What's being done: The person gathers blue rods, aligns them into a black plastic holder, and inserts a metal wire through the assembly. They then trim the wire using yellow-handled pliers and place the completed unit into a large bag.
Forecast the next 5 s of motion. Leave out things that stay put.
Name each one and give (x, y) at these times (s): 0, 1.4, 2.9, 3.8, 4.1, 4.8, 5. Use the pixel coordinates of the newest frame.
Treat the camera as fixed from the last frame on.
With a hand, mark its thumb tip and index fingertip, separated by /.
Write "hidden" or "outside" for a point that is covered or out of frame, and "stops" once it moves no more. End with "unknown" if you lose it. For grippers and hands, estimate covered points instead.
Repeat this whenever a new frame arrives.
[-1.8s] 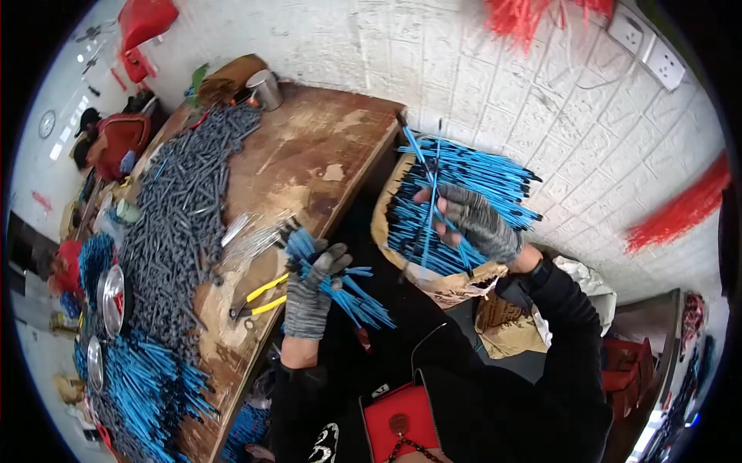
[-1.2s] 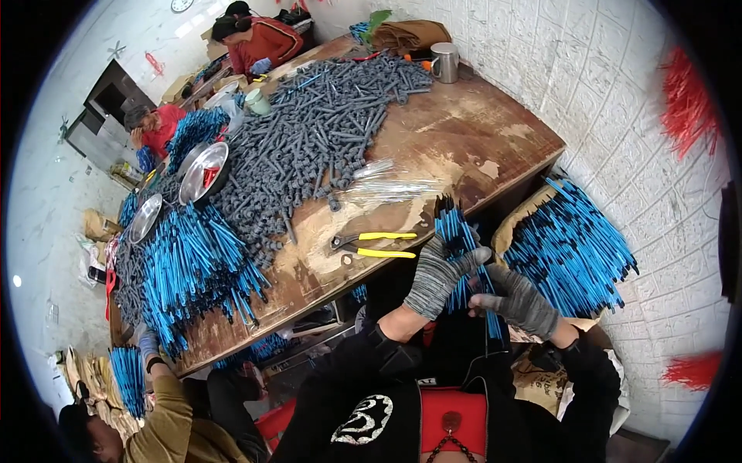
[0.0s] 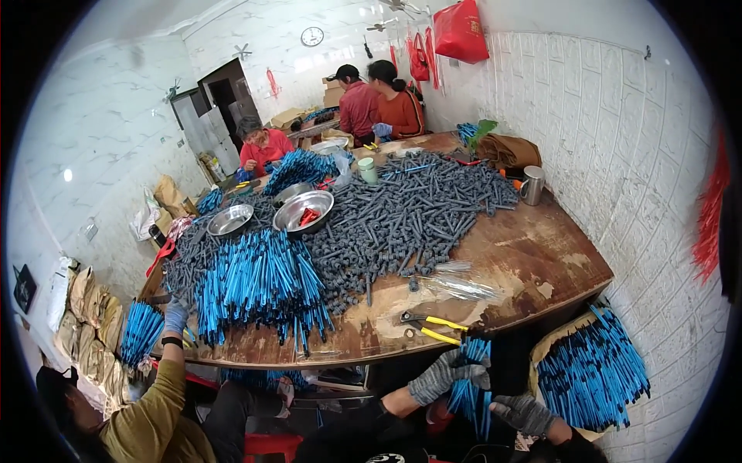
bundle of blue rods with black tips: (473, 382) (392, 346) (407, 358) (409, 362) (410, 361) (391, 366) (371, 370)
blue folding rod with black tips: hidden hidden (615, 352) (625, 326) (639, 325) (412, 377) (401, 380)
left hand: (480, 373)/(489, 364) (385, 322)/(384, 306) (409, 346)/(410, 332) (410, 349)/(415, 336) (412, 349)/(415, 337) (402, 359)/(403, 350) (378, 365)/(374, 357)
right hand: (491, 413)/(489, 407) (571, 366)/(575, 363) (610, 359)/(616, 351) (617, 327)/(615, 325) (646, 311)/(638, 303) (417, 398)/(403, 400) (422, 393)/(416, 383)

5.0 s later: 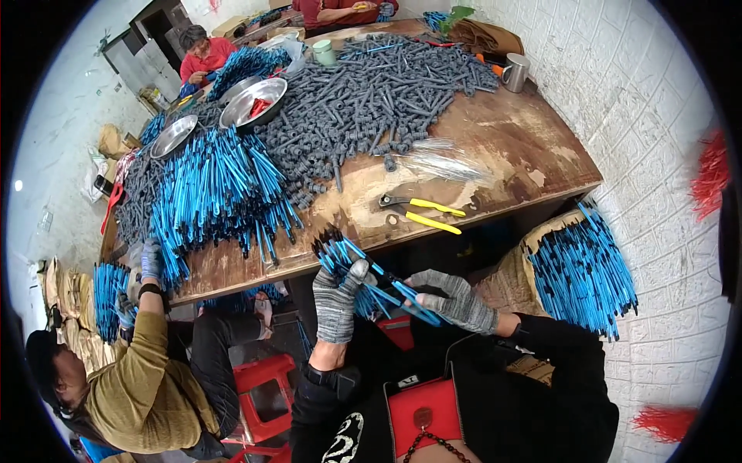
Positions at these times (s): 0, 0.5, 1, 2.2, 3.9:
bundle of blue rods with black tips: (357, 275) (364, 280) (378, 255) (385, 274) (399, 315)
thin metal wire: hidden hidden hidden (409, 233) (396, 277)
left hand: (365, 267)/(358, 259) (378, 282)/(380, 269) (396, 260)/(388, 239) (393, 265)/(398, 251) (410, 303)/(418, 291)
right hand: (421, 297)/(412, 285) (460, 199)/(454, 172) (456, 167)/(457, 159) (430, 233)/(421, 221) (426, 285)/(412, 269)

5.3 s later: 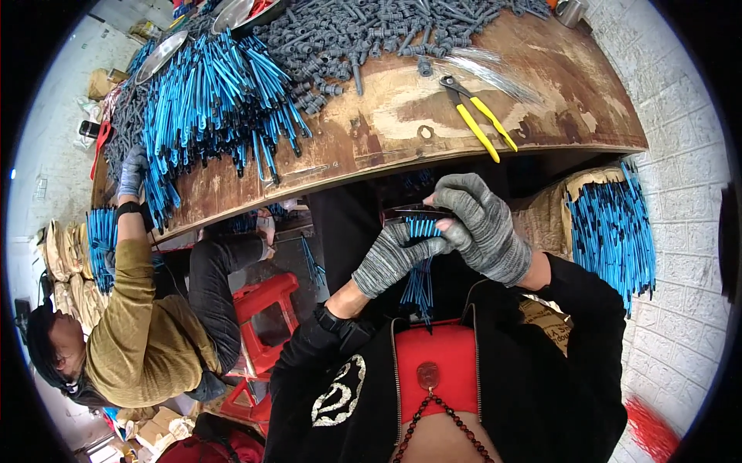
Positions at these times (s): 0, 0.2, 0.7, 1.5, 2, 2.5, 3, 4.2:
bundle of blue rods with black tips: (421, 257) (411, 241) (414, 201) (410, 193) (407, 190) (412, 192) stops
thin metal wire: (412, 211) (404, 193) (408, 176) (404, 168) (402, 162) (405, 163) stops
thin metal wire: hidden hidden hidden (448, 121) (430, 129) (432, 129) (442, 128) (432, 130)
left hand: (439, 247)/(447, 229) (431, 226)/(436, 212) (429, 181)/(438, 176) (429, 179)/(436, 161) (428, 178)/(432, 161) (433, 178)/(437, 157) stops
right hand: (440, 217)/(438, 196) (466, 157)/(470, 127) (494, 89)/(492, 76) (477, 129)/(464, 110) (465, 156)/(441, 125) (472, 156)/(451, 123) (477, 152)/(451, 115) (467, 138)/(443, 115)

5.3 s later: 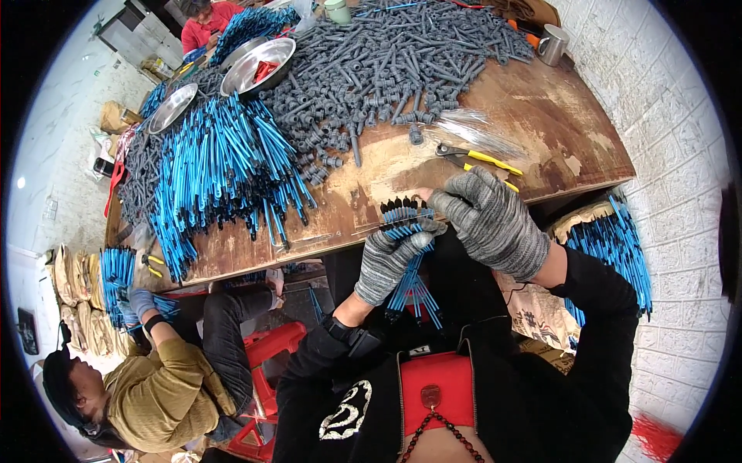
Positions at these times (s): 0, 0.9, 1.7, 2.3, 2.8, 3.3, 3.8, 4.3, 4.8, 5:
thin metal wire: (422, 201) (421, 199) (420, 199) (420, 200) (422, 206) (420, 210) (422, 204) (422, 203) (427, 199) (439, 197)
right hand: (452, 218)/(435, 195) (442, 220)/(427, 195) (444, 215)/(429, 194) (441, 211)/(426, 191) (446, 210)/(427, 194) (441, 208)/(426, 195) (448, 208)/(428, 196) (453, 207)/(431, 195) (459, 208)/(446, 181) (483, 207)/(467, 187)

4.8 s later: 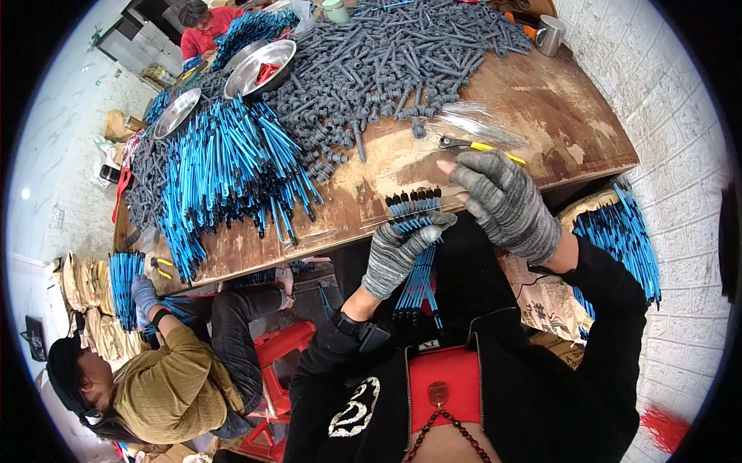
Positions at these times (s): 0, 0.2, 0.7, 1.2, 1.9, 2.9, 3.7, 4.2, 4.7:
bundle of blue rods with black tips: (417, 250) (421, 250) (428, 252) (430, 255) (349, 187) (406, 295) (399, 234) (393, 246) (395, 260)
thin metal wire: (408, 216) (410, 215) (410, 214) (412, 221) hidden (382, 308) (395, 205) (387, 195) (404, 272)
thin metal wire: (431, 189) (443, 187) (446, 190) (438, 196) hidden (380, 270) (395, 175) (385, 180) (399, 249)
left hand: (437, 233)/(446, 217) (441, 232)/(450, 216) (446, 235)/(454, 221) (447, 238)/(455, 223) (341, 135)/(343, 103) (415, 297)/(420, 277) (413, 231)/(409, 207) (393, 237)/(371, 204) (404, 248)/(411, 213)
right hand: (463, 196)/(449, 170) (487, 195)/(470, 175) (487, 194)/(470, 182) (476, 208)/(464, 189) (439, 200)/(372, 238) (444, 242)/(392, 244) (393, 229)/(381, 207) (372, 228)/(364, 215) (390, 270)/(374, 256)

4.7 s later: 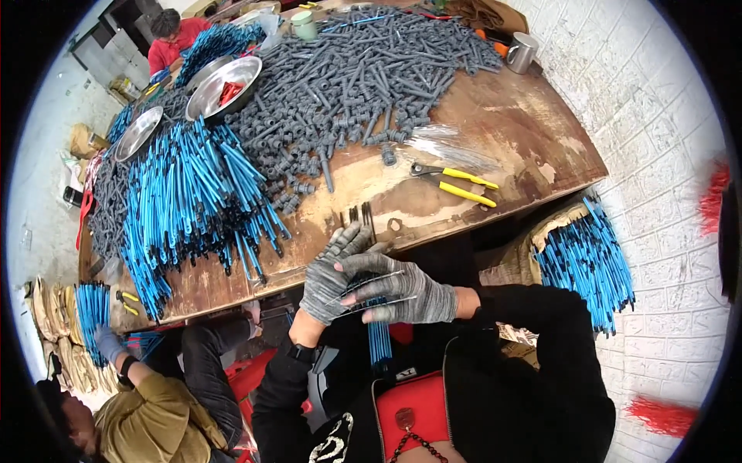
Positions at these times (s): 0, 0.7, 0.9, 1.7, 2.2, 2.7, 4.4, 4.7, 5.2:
bundle of blue rods with black tips: (371, 295) (374, 284) (376, 285) (373, 288) (377, 288) (376, 287) (379, 285) (381, 282) (381, 298)
thin metal wire: (380, 304) (388, 296) (393, 297) (393, 302) (395, 301) (397, 295) (412, 285) (413, 282) hidden
thin metal wire: (373, 281) (380, 278) (385, 278) (386, 284) (388, 281) (389, 276) (401, 269) (400, 267) hidden
left hand: (378, 280)/(384, 243) (384, 276)/(383, 245) (387, 278)/(386, 243) (376, 268)/(385, 244) (379, 272)/(384, 245) (388, 277)/(389, 234) (376, 266)/(393, 232) (385, 268)/(395, 229) (379, 276)/(380, 239)
right hand: (368, 308)/(351, 295) (459, 147)/(459, 139) (454, 146)/(455, 139) (401, 221)/(388, 202) (397, 205)/(374, 191) (398, 208)/(374, 198) (395, 197)/(384, 188) (393, 198)/(378, 186) (358, 293)/(339, 269)

